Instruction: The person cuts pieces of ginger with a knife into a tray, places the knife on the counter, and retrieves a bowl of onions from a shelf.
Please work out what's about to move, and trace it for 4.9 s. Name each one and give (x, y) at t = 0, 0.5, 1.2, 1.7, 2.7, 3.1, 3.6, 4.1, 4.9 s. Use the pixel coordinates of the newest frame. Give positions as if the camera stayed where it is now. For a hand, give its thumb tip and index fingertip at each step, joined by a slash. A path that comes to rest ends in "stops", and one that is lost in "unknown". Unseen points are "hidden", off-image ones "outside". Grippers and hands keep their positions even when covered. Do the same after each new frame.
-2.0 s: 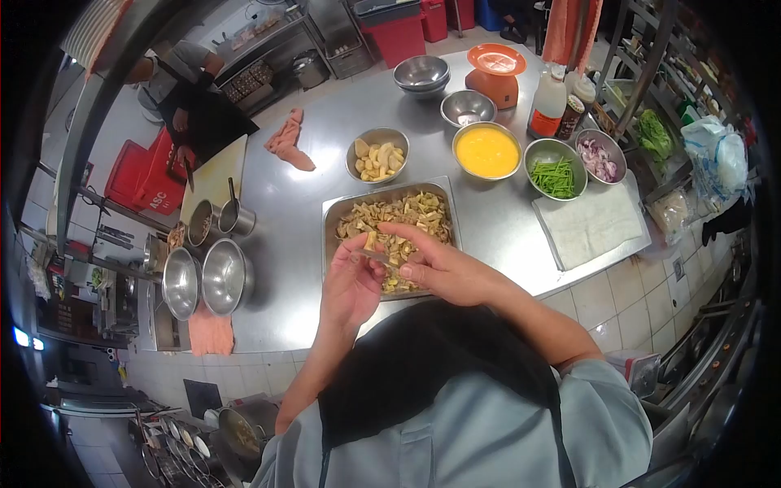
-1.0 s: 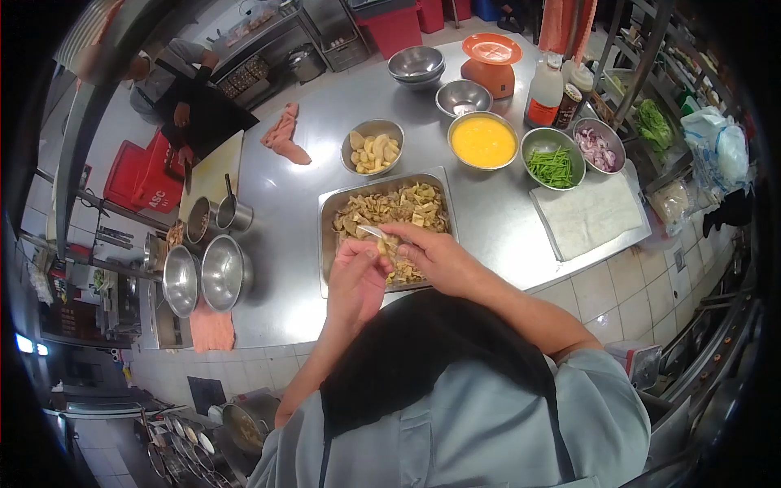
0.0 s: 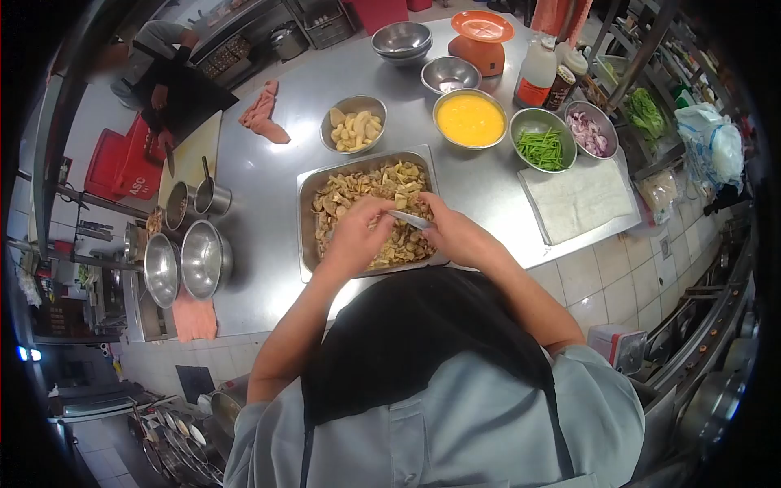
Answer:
small steel knife: (421, 222) (443, 204) (439, 209) (438, 207) stops
left hand: (392, 224)/(393, 205) (413, 232)/(411, 196) (357, 218)/(349, 199) (390, 222)/(388, 199) (385, 194)/(396, 182) (376, 197)/(374, 192) (411, 240)/(413, 219) (404, 222)/(405, 212) (345, 201)/(352, 196)
right hand: (428, 232)/(424, 195) (438, 218)/(449, 184) (433, 223)/(444, 193) (431, 222)/(442, 193) (432, 220)/(442, 196) (432, 221)/(444, 202) (432, 219)/(439, 209) stops

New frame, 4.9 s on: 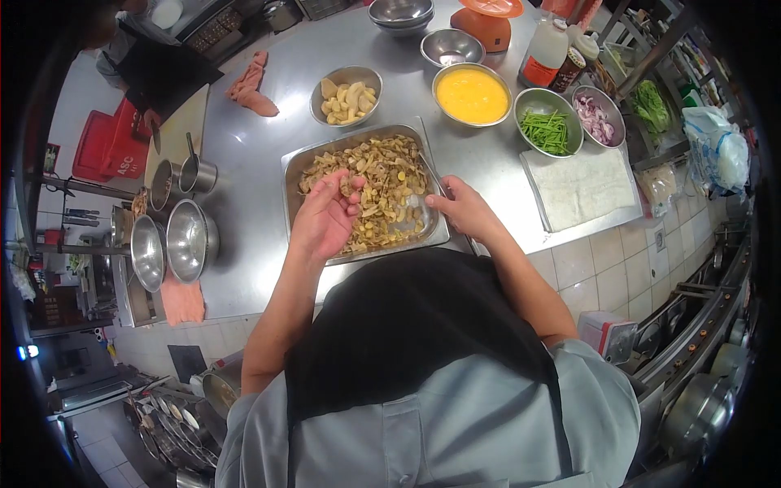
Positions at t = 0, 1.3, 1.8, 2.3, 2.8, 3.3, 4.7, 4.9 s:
small steel knife: (437, 182) (372, 204) (382, 208) (397, 196) (435, 206) (416, 185) (362, 221) (362, 219)
small ginger piece: (347, 188) (362, 209) (363, 210) (352, 192) (352, 192) (352, 199) (358, 211) (360, 209)
left hand: (335, 179)/(343, 173) (355, 200)/(350, 195) (351, 210)/(349, 204) (335, 199)/(337, 183) (344, 193)/(344, 174) (341, 195)/(346, 181) (341, 198)/(351, 196) (343, 197)/(354, 195)
right hand: (429, 198)/(437, 191) (381, 214)/(371, 193) (390, 221)/(376, 202) (405, 212)/(386, 172) (420, 161)/(401, 160) (411, 172)/(386, 170) (376, 229)/(371, 194) (376, 229)/(371, 196)

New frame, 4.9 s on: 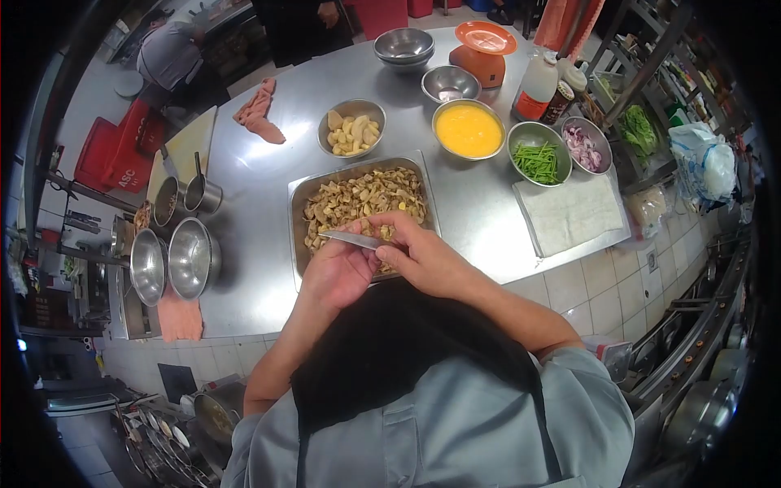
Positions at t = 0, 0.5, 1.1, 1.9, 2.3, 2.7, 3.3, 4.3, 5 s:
small steel knife: (370, 243) (373, 243) (385, 231) (383, 240) (382, 250) (369, 261) (361, 260) (344, 254) (350, 256)
small ginger piece: (367, 234) (367, 238) (366, 237) (369, 244) (363, 247) (360, 257) (348, 248) stops
left hand: (351, 222)/(362, 221) (354, 234)/(360, 231) (355, 237)/(365, 225) (358, 244)/(364, 234) (355, 247)/(357, 235) (348, 251)/(351, 241) (335, 240)/(339, 234) stops
right hand: (383, 252)/(378, 222) (385, 253)/(372, 227) (397, 241)/(382, 216) (396, 251)/(381, 231) (391, 252)/(376, 213) (374, 276)/(373, 245) (363, 278)/(366, 250) (347, 269)/(345, 247) (355, 272)/(358, 242)

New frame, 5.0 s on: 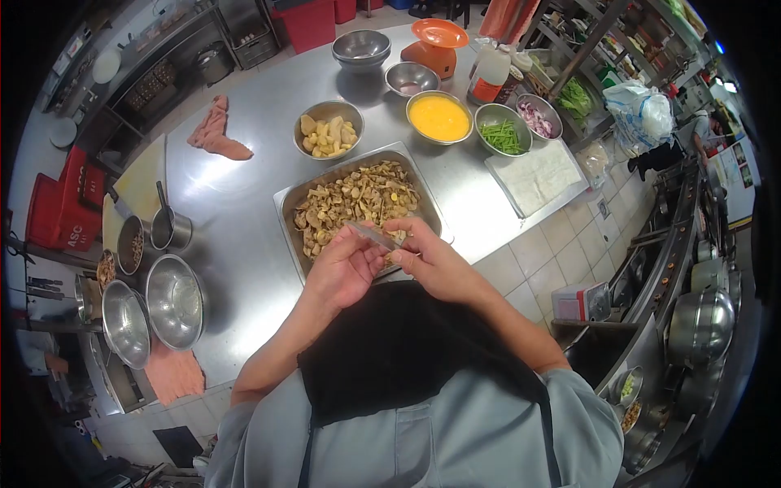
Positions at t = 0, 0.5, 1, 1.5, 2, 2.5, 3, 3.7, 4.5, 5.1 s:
right hand: (397, 256)/(389, 229) (393, 256)/(386, 231) (399, 258)/(385, 241) (400, 254)/(387, 238) (406, 241)/(398, 226) (398, 254)/(391, 229) (400, 252)/(387, 236) (388, 256)/(379, 224) (397, 258)/(379, 238) (396, 256)/(384, 226)

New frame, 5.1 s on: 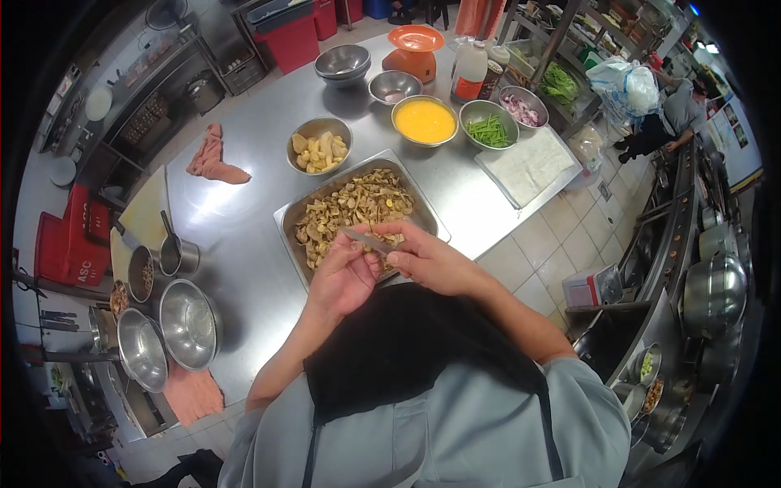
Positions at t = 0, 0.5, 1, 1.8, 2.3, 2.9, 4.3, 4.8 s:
small steel knife: (381, 246) (379, 249) (393, 229) (375, 253) (383, 245) (377, 253) (374, 256) (392, 233)
right hand: (391, 257)/(377, 230) (391, 259)/(374, 243) (404, 243)/(391, 221) (386, 263)/(369, 239) (396, 259)/(377, 240) (388, 265)/(372, 236) (389, 267)/(374, 244) (401, 246)/(384, 220)

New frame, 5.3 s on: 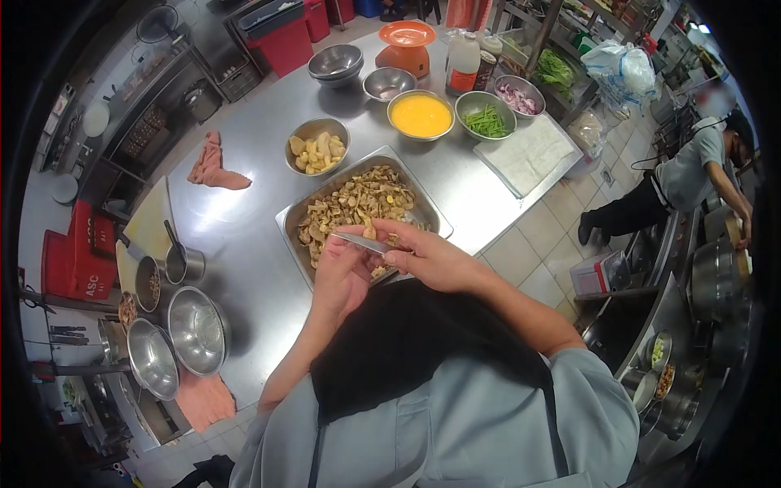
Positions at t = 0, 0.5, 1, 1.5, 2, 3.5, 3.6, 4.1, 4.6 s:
small steel knife: (376, 246) (376, 250) (382, 237) (387, 226) (382, 251) (377, 246) (381, 241) (381, 246) (384, 238)
right hand: (389, 256)/(375, 225) (390, 261)/(371, 234) (394, 250)/(374, 230) (400, 240)/(390, 220) (396, 261)/(379, 238) (389, 256)/(372, 234) (393, 254)/(375, 237) (394, 256)/(380, 227) (395, 252)/(379, 235)

